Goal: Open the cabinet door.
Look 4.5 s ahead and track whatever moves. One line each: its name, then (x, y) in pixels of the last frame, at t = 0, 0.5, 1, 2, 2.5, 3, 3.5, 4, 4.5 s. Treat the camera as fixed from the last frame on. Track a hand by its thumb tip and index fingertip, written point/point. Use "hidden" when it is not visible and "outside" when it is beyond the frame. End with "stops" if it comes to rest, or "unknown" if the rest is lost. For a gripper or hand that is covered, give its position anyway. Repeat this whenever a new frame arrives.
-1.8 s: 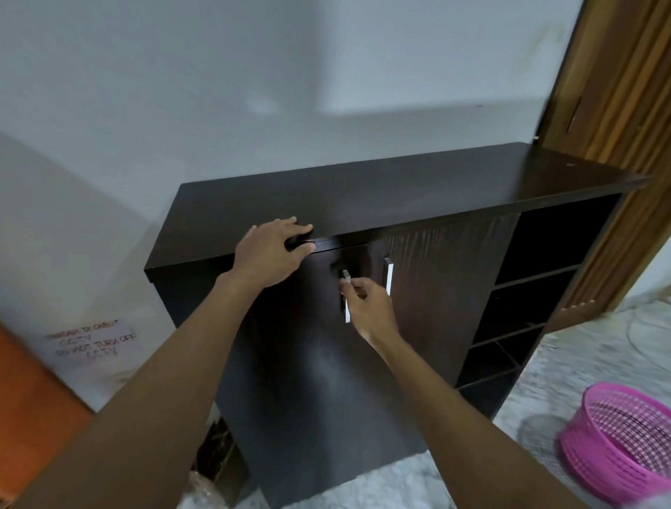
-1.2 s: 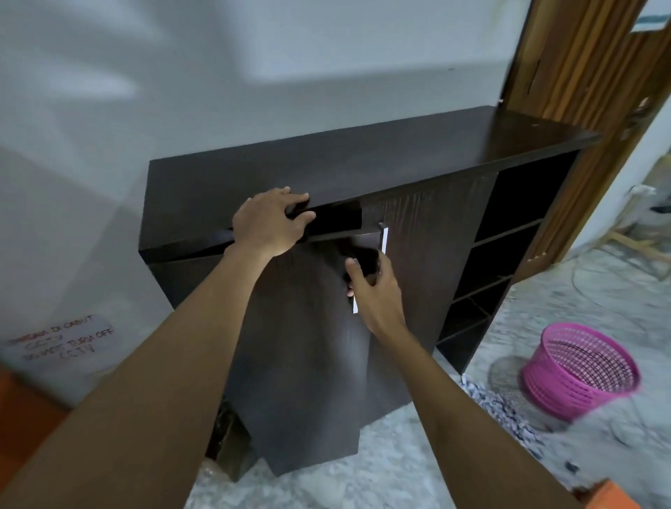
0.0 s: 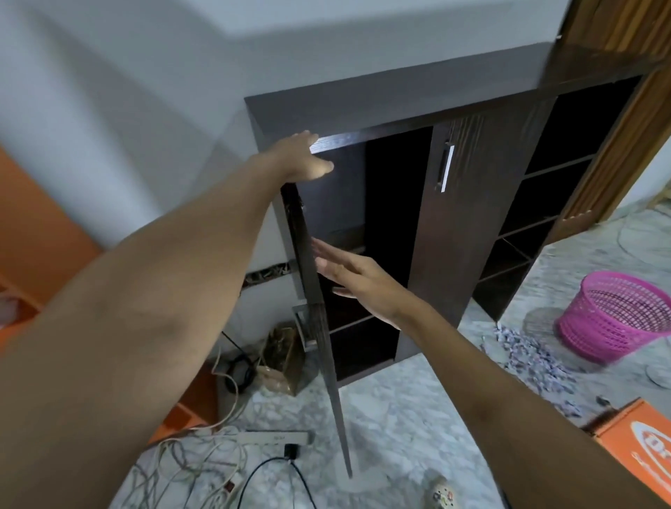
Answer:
dark cabinet door (left-hinged): (320, 336) (348, 412) stops
dark cabinet door (right-hinged): (467, 226) (467, 226) (467, 226) (462, 229) (481, 248) (530, 263) (545, 263) (551, 264) (504, 341)
left hand: (330, 164)/(312, 132) (344, 150)/(325, 144) (422, 126)/(415, 109) (449, 110)/(437, 102) (467, 115)/(451, 105) (508, 106)/(497, 92) (522, 107)/(504, 96) (522, 114)/(507, 90) (612, 194)/(606, 186)
right hand: (313, 261)/(310, 236) (366, 227)/(357, 214) (464, 171)/(461, 168) (466, 151)/(468, 161) (513, 164)/(520, 181) (599, 144)/(605, 137) (600, 159)/(647, 113) (607, 156)/(649, 111) (670, 254)/(664, 243)

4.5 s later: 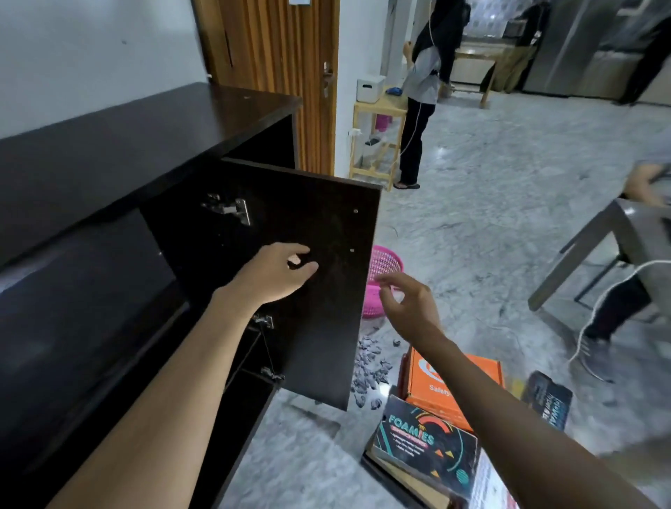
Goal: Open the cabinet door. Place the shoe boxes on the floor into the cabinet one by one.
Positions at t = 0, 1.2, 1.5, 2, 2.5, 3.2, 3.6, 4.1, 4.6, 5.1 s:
black Foamies shoe box: (426, 448) (430, 462) (423, 475) (352, 507) outside outside outside outside (191, 505) outside
left hand: (318, 262)/(311, 247) (392, 448)/(377, 429) (390, 440)/(383, 440) (313, 476)/(311, 476) (235, 505)/(225, 506) outside outside outside outside (204, 490)/(198, 485)
right hand: (382, 289)/(374, 280) (459, 467)/(473, 463) (455, 464)/(468, 460) (380, 454)/(395, 439) (305, 468)/(307, 429) (234, 489)/(231, 452) (224, 476)/(226, 447) (208, 487)/(206, 457) (186, 489)/(185, 456) (225, 459)/(223, 450)

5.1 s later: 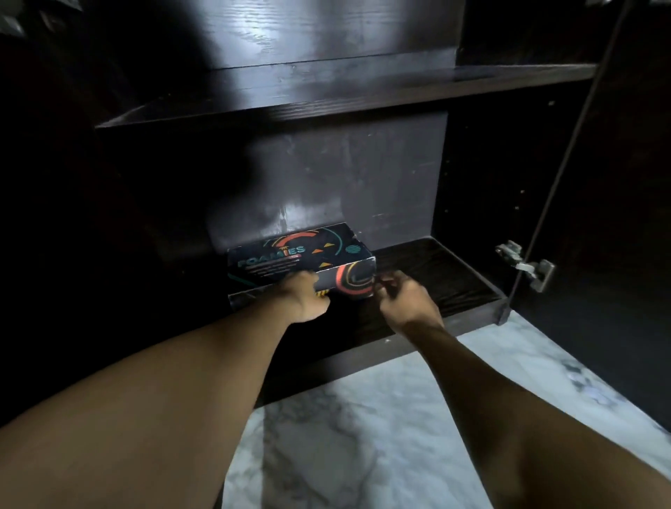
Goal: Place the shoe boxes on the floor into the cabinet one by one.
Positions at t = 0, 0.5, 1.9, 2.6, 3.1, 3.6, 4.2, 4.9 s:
tan cardboard shoe box with diamond logo: hidden hidden hidden outside (392, 249) (312, 254) (296, 242) (279, 233)
left hand: (325, 300)/(323, 293) (534, 322)/(536, 333) outside (525, 278)/(479, 281) (314, 233)/(292, 244) (253, 254)/(230, 259) (283, 293)/(250, 256) (285, 269)/(250, 244)
right hand: (379, 288)/(382, 281) outside/(650, 339) unknown

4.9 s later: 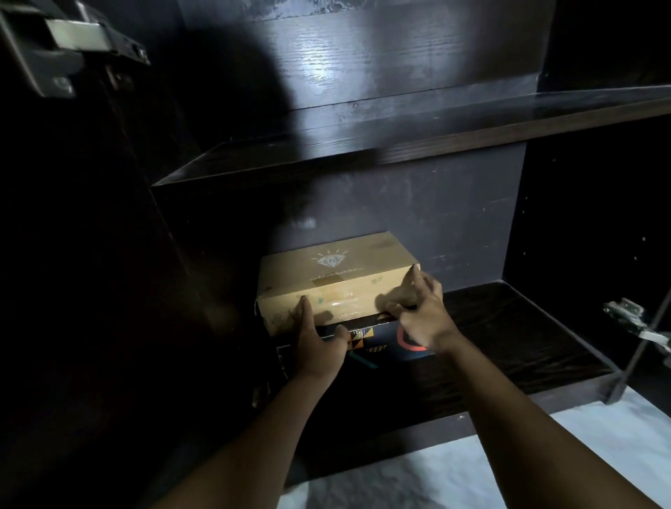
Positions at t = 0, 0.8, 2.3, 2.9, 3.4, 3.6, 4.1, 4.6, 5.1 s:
dark Onitsuka Tiger shoe box: hidden hidden hidden hidden hidden outside (452, 261) (356, 250) (336, 229)
left hand: (341, 324)/(303, 292) (651, 413)/(638, 393) unknown
right hand: (391, 310)/(411, 269) outside unknown

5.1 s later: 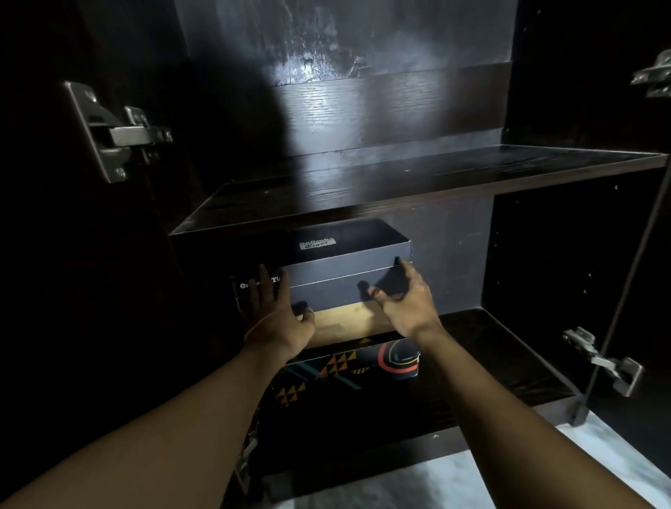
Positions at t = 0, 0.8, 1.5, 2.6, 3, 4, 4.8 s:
dark Onitsuka Tiger shoe box: (320, 264) (334, 274) stops
white and red Skechers Arch Fit shoe box: hidden hidden hidden hidden hidden outside (540, 404)
left hand: (309, 306)/(283, 264) (388, 288)/(379, 285) unknown
right hand: (367, 292)/(397, 261) (464, 286)/(459, 287) unknown

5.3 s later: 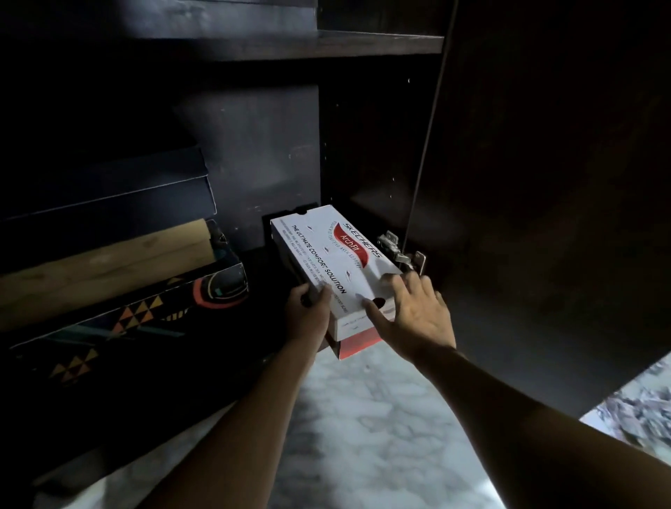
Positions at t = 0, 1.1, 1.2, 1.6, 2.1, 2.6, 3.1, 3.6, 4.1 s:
white and red Skechers Arch Fit shoe box: (335, 275) (331, 247) (329, 247) (388, 324) stops
left hand: (334, 282)/(324, 286) (341, 287)/(339, 282) (349, 285)/(340, 272) (424, 315)/(424, 315) outside unknown
right hand: (365, 298)/(384, 284) (368, 296)/(367, 270) (376, 293)/(373, 271) (485, 320)/(471, 290) unknown

